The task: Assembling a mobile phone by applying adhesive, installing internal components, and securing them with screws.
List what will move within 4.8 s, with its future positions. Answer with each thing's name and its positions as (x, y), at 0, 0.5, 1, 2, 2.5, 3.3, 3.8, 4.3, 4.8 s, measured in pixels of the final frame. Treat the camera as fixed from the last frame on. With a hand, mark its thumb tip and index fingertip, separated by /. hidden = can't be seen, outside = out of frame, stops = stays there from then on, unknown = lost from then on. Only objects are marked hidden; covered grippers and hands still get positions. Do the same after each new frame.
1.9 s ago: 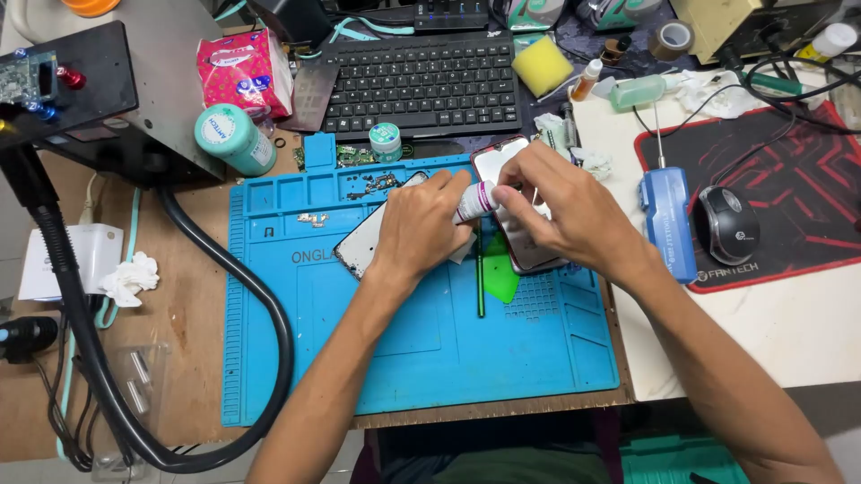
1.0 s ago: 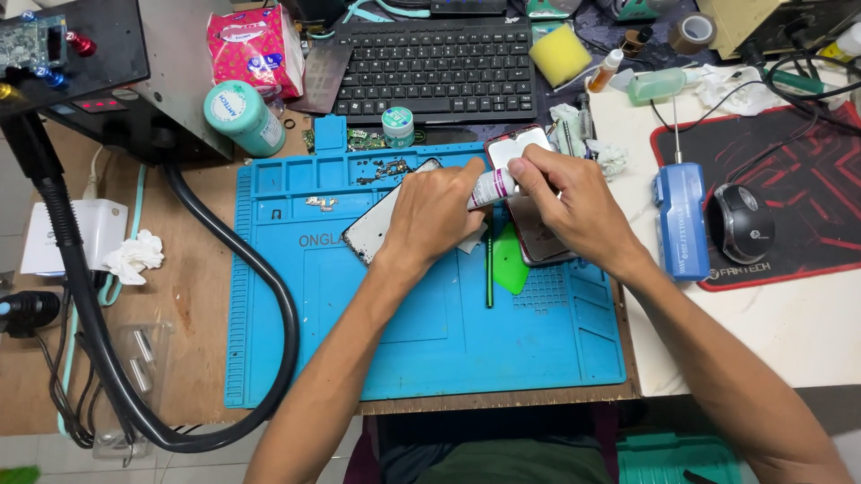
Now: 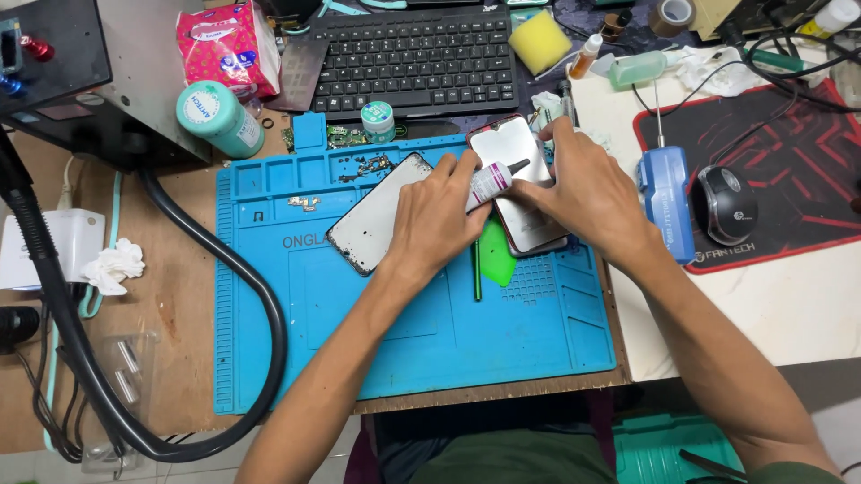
white and purple glue tube: (482, 187) (485, 188) (485, 187) (430, 146) (292, 165) (273, 199) stops
phone screen panel with silver back: (519, 188) (519, 188) (520, 186) (512, 157) (439, 188) (477, 157) (463, 147) (504, 121) (537, 102)
phone mid-frame chassis: (378, 215) (378, 215) (378, 215) (378, 215) (378, 215) (378, 215) (367, 217) (381, 149) (427, 110)
left hand: (485, 202)/(475, 166) (496, 207)/(479, 172) (504, 206)/(476, 176) (447, 159)/(427, 137) (305, 180)/(269, 160) (386, 271)/(330, 200) (368, 264)/(329, 187) (406, 146)/(343, 64) (470, 131)/(428, 71)
right hand: (511, 187)/(548, 139) (524, 170)/(549, 139) (529, 153)/(547, 144) (542, 118)/(532, 123) (465, 187)/(452, 166) (503, 159)/(489, 141) (481, 163)/(476, 129) (504, 147)/(500, 110) (518, 156)/(524, 89)

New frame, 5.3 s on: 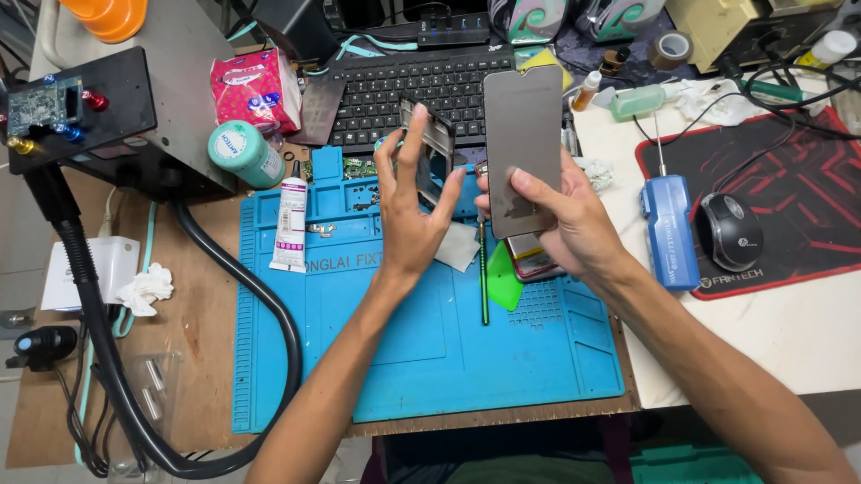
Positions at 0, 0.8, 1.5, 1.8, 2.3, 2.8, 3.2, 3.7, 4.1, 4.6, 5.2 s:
phone screen panel with silver back: (523, 151) (511, 138) (464, 174) (463, 174) (461, 173) (453, 162) (422, 159) (444, 166) (451, 178) (453, 180) (436, 194)
phone mid-frame chassis: (428, 151) (425, 165) (442, 179) (443, 179) (446, 178) (438, 174) (408, 175) (427, 184) (438, 192) (438, 193) hidden
left hand: (463, 166)/(421, 106) (431, 162)/(397, 103) (462, 186)/(440, 115) (465, 188)/(442, 115) (463, 189)/(440, 121) (457, 177)/(430, 116) (386, 149)/(369, 115) (398, 151)/(394, 120) (421, 163)/(413, 130) (425, 166)/(417, 134) (428, 165)/(421, 130)
right hand: (512, 177)/(514, 150) (531, 163)/(517, 115) (470, 214)/(469, 151) (468, 219)/(470, 154) (465, 219)/(469, 156) (471, 217)/(465, 157) (541, 170)/(531, 191) (489, 217)/(511, 176) (479, 225)/(481, 198) (479, 225)/(475, 209) (448, 261)/(430, 248)

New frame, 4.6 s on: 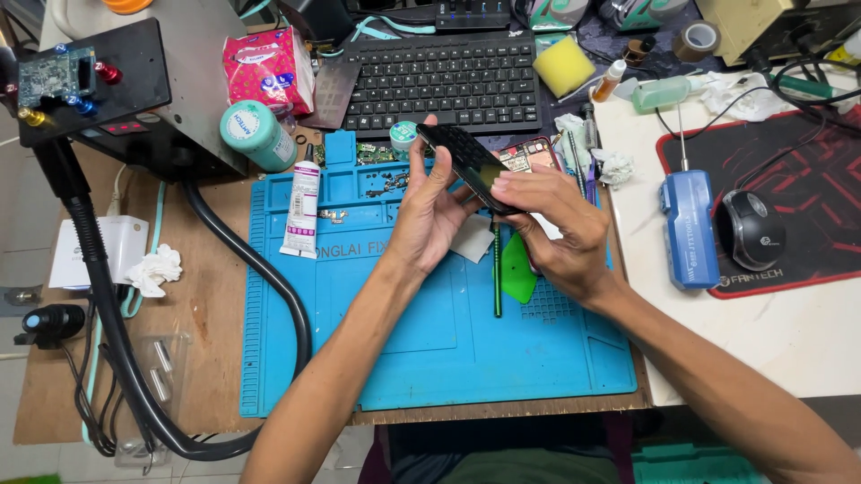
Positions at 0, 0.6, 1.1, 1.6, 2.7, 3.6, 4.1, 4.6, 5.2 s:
phone screen panel with silver back: (471, 167) (451, 181) (450, 178) (503, 220) (510, 226) (503, 216) (446, 174) (454, 183) (446, 170)
left hand: (442, 151)/(433, 119) (445, 150)/(438, 115) (457, 160)/(435, 107) (522, 213)/(511, 119) (527, 218)/(521, 129) (504, 191)/(479, 107) (442, 156)/(415, 105) (452, 163)/(437, 126) (436, 146)/(404, 106)
right hand: (497, 212)/(493, 196) (461, 250)/(444, 235) (480, 233)/(482, 226) (541, 162)/(535, 142) (520, 174)/(522, 154) (529, 163)/(530, 148) (465, 250)/(450, 227) (482, 241)/(461, 237) (489, 220)/(470, 207)

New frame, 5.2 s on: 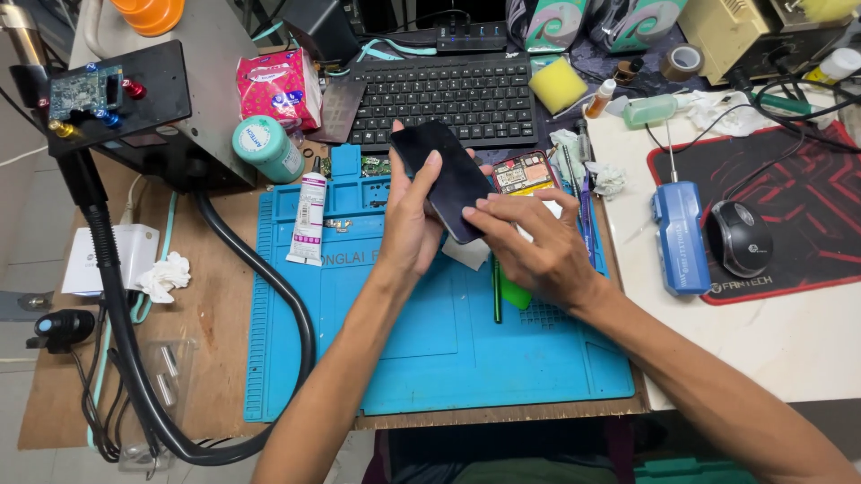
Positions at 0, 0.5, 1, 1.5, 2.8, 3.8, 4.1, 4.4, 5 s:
phone mid-frame chassis: hidden (473, 146) (453, 167) (467, 181) (518, 231) (519, 233) (522, 235) (521, 233) (483, 185)
left hand: (437, 157)/(407, 120) (429, 157)/(428, 127) (442, 161)/(443, 159) (470, 169)/(466, 169) (520, 239)/(518, 238) (519, 243)/(516, 247) (523, 242)/(517, 248) (522, 244)/(516, 251) (492, 191)/(487, 193)
right hand: (488, 228)/(470, 215) (502, 189)/(509, 171) (485, 206)/(489, 192) (496, 206)/(503, 207) (524, 168)/(522, 180) (540, 172)/(535, 184) (538, 171)/(536, 187) (537, 169)/(534, 185) (541, 159)/(524, 156)

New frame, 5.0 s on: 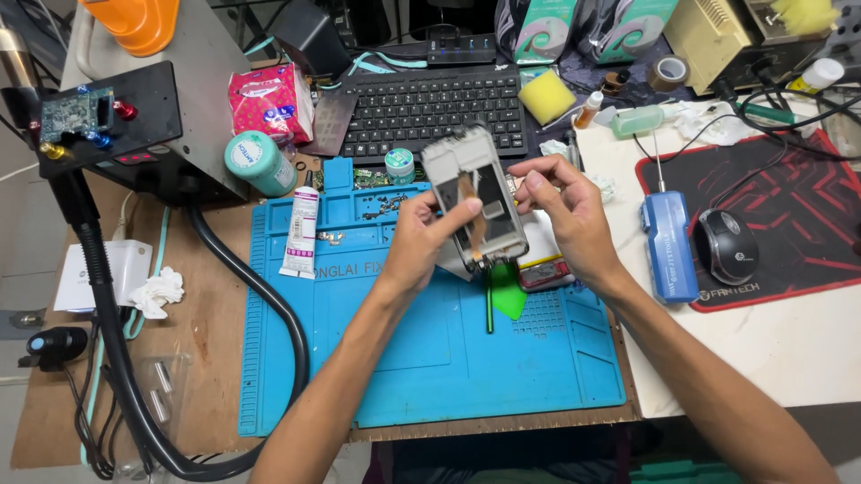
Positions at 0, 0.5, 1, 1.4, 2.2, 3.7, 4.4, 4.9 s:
phone mid-frame chassis: (474, 196) (449, 180) (463, 188) (468, 188) (457, 190) (458, 197) (462, 198) (436, 184)
phone motherboard: (514, 176) (514, 176) (514, 176) (513, 179) (511, 185) (508, 191) (511, 190) (501, 190)
red phone back cover with battery: (538, 242) (538, 242) (538, 242) (538, 242) (538, 242) (538, 242) (538, 242) (519, 227)
left hand: (483, 202)/(478, 204) (461, 186)/(457, 182) (477, 191)/(473, 191) (480, 197)/(473, 188) (463, 194)/(457, 180) (461, 199)/(457, 194) (467, 201)/(464, 191) (440, 186)/(438, 179)
right hand: (530, 171)/(514, 167) (503, 199)/(495, 185) (488, 215)/(488, 196) (494, 214)/(500, 203) (537, 183)/(537, 177) (495, 217)/(528, 181) (531, 184)/(538, 179) (489, 219)/(529, 187)

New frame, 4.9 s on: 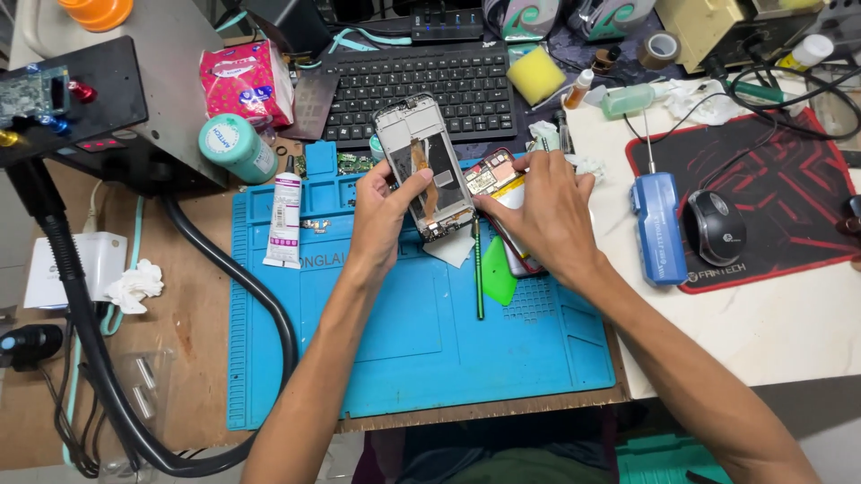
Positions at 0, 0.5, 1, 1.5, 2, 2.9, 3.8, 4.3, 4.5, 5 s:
phone mid-frame chassis: (424, 168) (430, 167) (433, 171) (440, 177) (453, 188) (473, 213) stops
phone motherboard: (491, 173) (488, 171) (497, 167) (536, 155) (523, 167) (490, 164) (485, 170) stops
left hand: (429, 171)/(426, 163) (436, 172)/(432, 161) (438, 176)/(435, 168) (445, 176)/(444, 167) (458, 185)/(458, 178) (486, 202)/(486, 195) (482, 202)/(485, 183) (479, 202)/(484, 178) (480, 202)/(485, 177) (483, 194)/(491, 174)
right hand: (479, 204)/(519, 170) (483, 193)/(509, 168) (503, 170)/(518, 147) (553, 144)/(547, 153) (549, 140)/(528, 155) (516, 157)/(520, 138) (508, 163)/(510, 150) stops

